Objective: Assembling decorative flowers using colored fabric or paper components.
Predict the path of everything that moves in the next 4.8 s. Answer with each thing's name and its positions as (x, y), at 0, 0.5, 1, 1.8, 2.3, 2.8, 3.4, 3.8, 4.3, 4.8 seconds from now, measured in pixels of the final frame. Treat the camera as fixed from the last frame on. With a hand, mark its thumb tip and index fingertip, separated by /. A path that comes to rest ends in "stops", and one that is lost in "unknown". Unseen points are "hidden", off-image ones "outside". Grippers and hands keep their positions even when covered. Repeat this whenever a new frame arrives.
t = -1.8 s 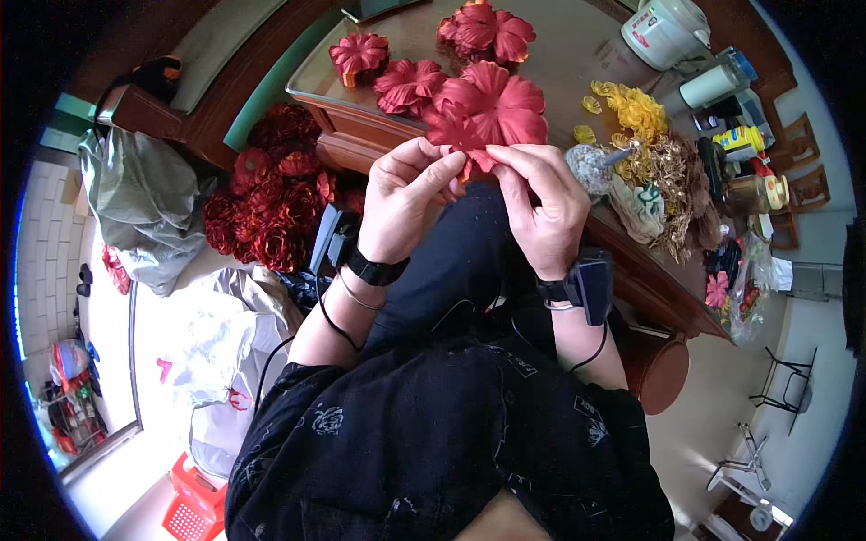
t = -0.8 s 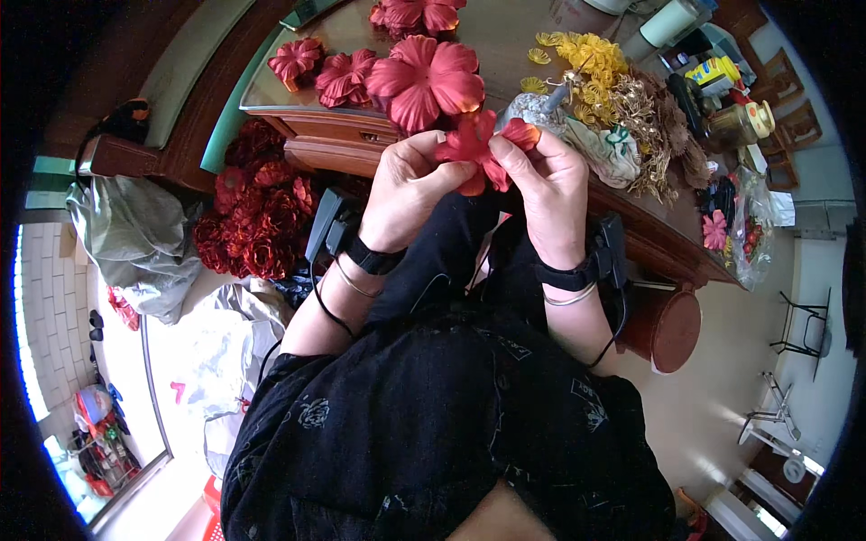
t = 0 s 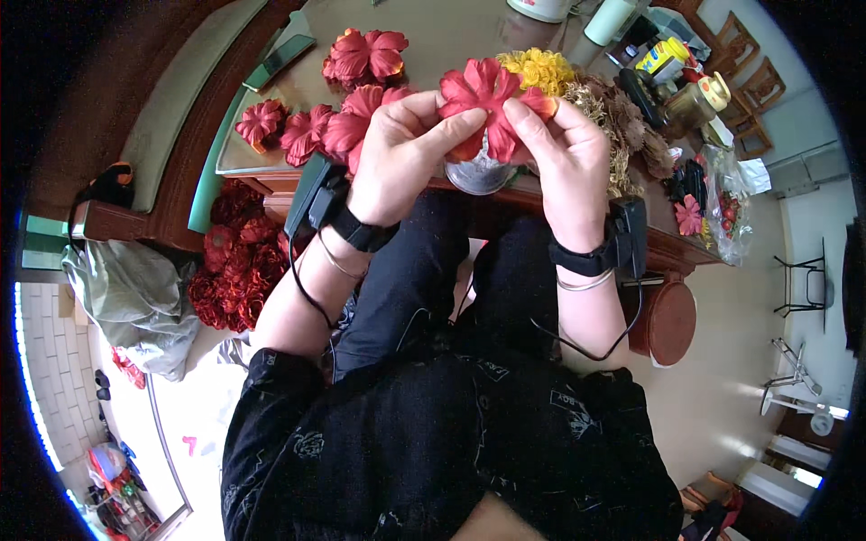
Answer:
small red fabric petal layer: (489, 107) (520, 76) (512, 100) (515, 108) stops
yellow plastic spoked flower insert: hidden hidden hidden hidden hidden hidden (540, 110) (550, 113) (518, 114) (517, 80)
left hand: (476, 117)/(486, 111) (492, 77)/(504, 77) (487, 101)/(496, 103) (466, 126)/(470, 125) (451, 143)/(458, 146) (446, 156)/(454, 158) (451, 164)/(456, 166) (487, 154)/(492, 142) (506, 117)/(509, 126) (497, 75)/(503, 86)
right hand: (515, 106)/(507, 109) (536, 76)/(527, 84) (521, 100)/(516, 105) (538, 118)/(539, 114) (533, 136)/(537, 131) (540, 126)/(544, 131) (546, 124)/(548, 127) (576, 116)/(562, 112) (534, 107)/(527, 111) (530, 71)/(521, 79)

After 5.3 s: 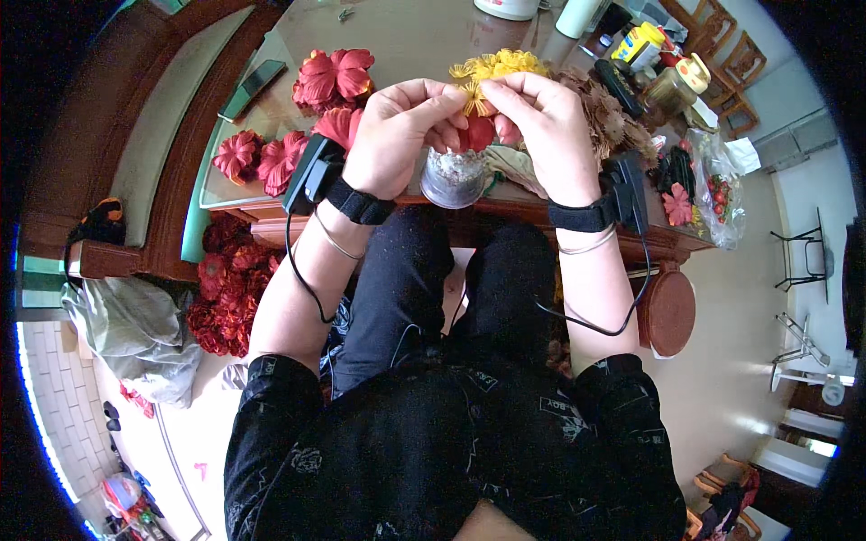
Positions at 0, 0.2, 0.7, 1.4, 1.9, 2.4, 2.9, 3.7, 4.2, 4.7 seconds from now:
yellow plastic spoked flower insert: (475, 97) (473, 100) (471, 105) (471, 110) (470, 114) (468, 116) stops
left hand: (456, 92)/(463, 104) (457, 99)/(463, 107) (460, 102)/(463, 111) (456, 107)/(456, 118) (461, 107)/(456, 107) (458, 118)/(461, 105) (448, 128)/(451, 114) (458, 133)/(455, 113) (442, 179)/(443, 164) (337, 207)/(342, 200)
right hand: (487, 86)/(482, 96) (487, 94)/(480, 102) (485, 98)/(480, 108) (483, 106)/(481, 100) (480, 112)/(485, 106) (475, 119)/(482, 111) (478, 129)/(486, 107) (481, 118)/(481, 105) (532, 178)/(521, 166) (391, 193)/(399, 187)

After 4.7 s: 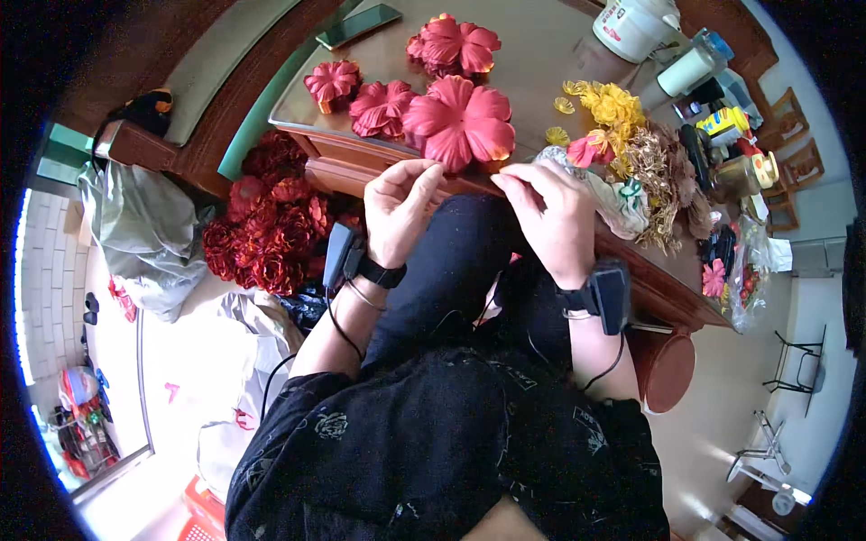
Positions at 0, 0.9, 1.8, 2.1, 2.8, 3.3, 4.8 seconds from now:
medium red fabric petal layer: (382, 107) (378, 111) (438, 141) (492, 168) (622, 124) (611, 125) (589, 146)
left hand: (436, 170)/(441, 165) (373, 159)/(377, 155) (426, 152)/(434, 136) (474, 166)/(482, 153) (611, 107)/(619, 104) (594, 96)/(607, 97) (515, 155)/(518, 158)
right hand: (504, 179)/(513, 176) (380, 103)/(392, 100) (461, 140)/(466, 145) (519, 168)/(520, 162) (648, 118)/(637, 113) (638, 115)/(629, 111) (604, 158)/(612, 152)

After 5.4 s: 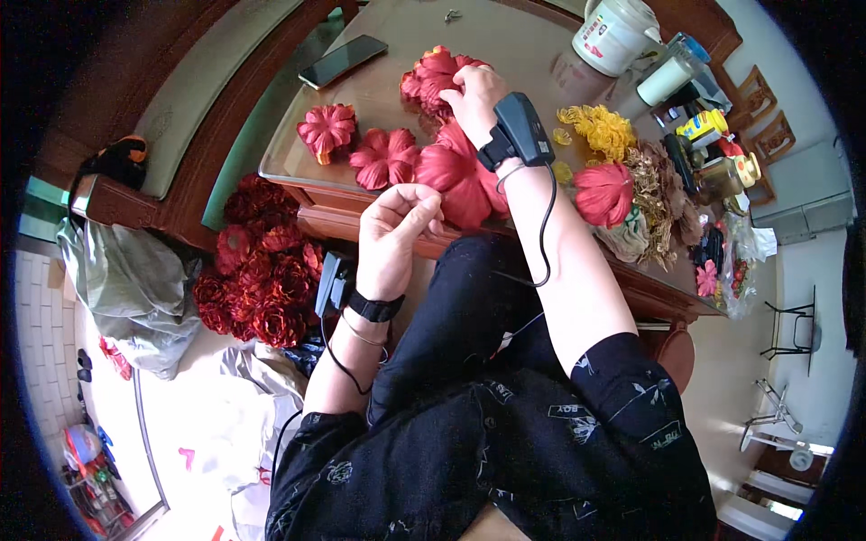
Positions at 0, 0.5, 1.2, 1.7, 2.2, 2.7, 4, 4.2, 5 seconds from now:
large red fabric petal layer: (449, 80) (447, 80) (442, 79) (443, 76) (443, 79) (443, 81) (444, 96) (454, 139) (524, 253)
left hand: (431, 201)/(435, 198) (408, 160)/(410, 160) (430, 97)/(431, 92) (432, 90)/(434, 93) (436, 94)/(435, 93) (430, 94)/(429, 97) (431, 127)/(429, 94) (471, 185)/(449, 119) (520, 281)/(517, 249)
right hand: (440, 92)/(457, 82) (440, 97)/(455, 89) (447, 85)/(455, 86) (439, 92)/(451, 85) (448, 88)/(452, 87) (461, 76)/(463, 78) (479, 111)/(481, 112) (473, 151)/(475, 140) (538, 246)/(554, 243)

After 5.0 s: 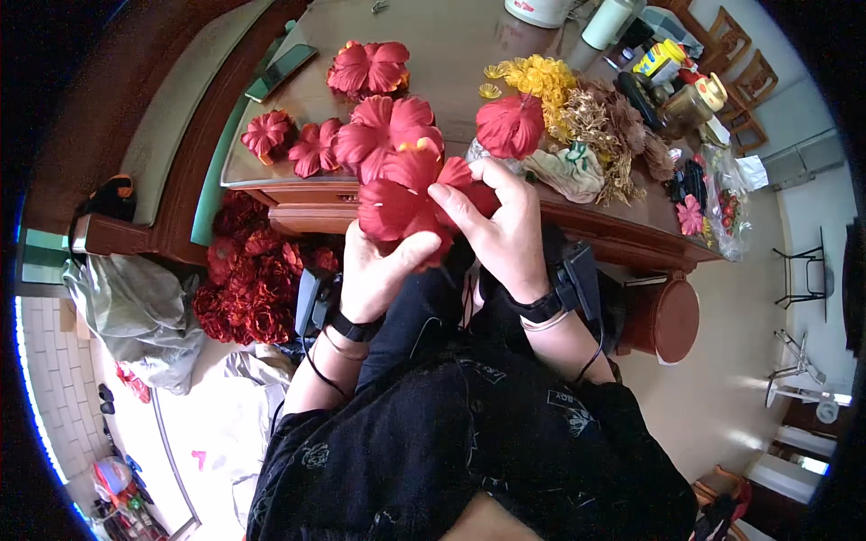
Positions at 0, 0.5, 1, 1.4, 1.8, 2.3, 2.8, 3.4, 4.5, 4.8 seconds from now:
large red fabric petal layer: (419, 197) (498, 124) (523, 98) (524, 99) (523, 99) (522, 105) (522, 114) (518, 111) (511, 114) (508, 117)
left hand: (421, 226)/(421, 198) (480, 121)/(488, 107) (509, 83)/(515, 80) (505, 81)/(515, 76) (502, 80)/(513, 74) (503, 88)/(514, 85) (498, 96)/(507, 100) (496, 99)/(501, 98) (494, 102)/(500, 102) (473, 94)/(479, 90)
right hand: (437, 190)/(461, 185) (525, 121)/(524, 128) (551, 89)/(547, 88) (551, 87)/(546, 87) (550, 86)/(545, 86) (546, 95)/(543, 96) (545, 108)/(541, 110) (548, 103)/(540, 113) (534, 125)/(528, 136) (552, 127)/(540, 127)

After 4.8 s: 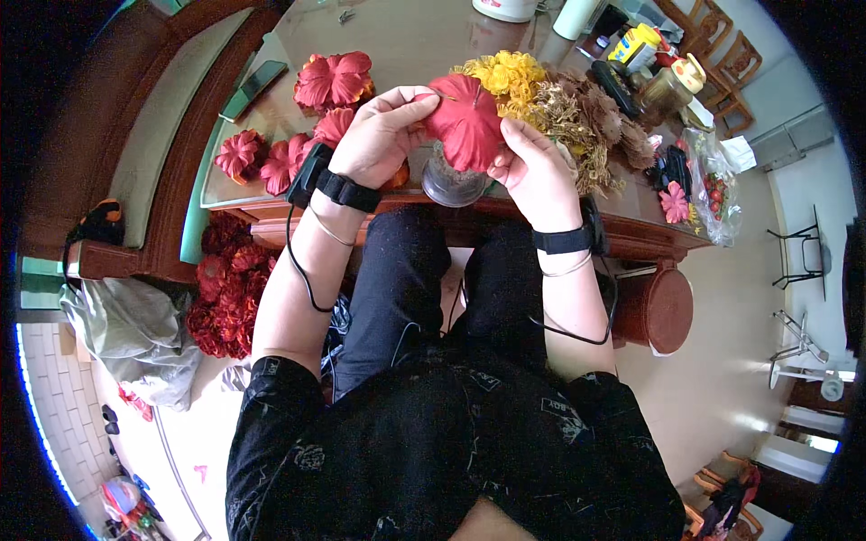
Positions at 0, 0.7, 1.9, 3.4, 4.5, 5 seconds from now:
extra-large red fabric petal layer: (336, 127) (336, 127) (332, 153) (330, 157) (322, 161) (315, 151)
left hand: (428, 98)/(435, 93) (388, 117)/(389, 109) (328, 203)/(326, 196) (338, 206)/(328, 197) (336, 195)/(333, 194) (346, 182)/(341, 162)
right hand: (513, 124)/(501, 124) (526, 178)/(529, 170) (353, 185)/(361, 172) (349, 183)/(360, 178) (357, 146)/(365, 144) (354, 140)/(364, 137)

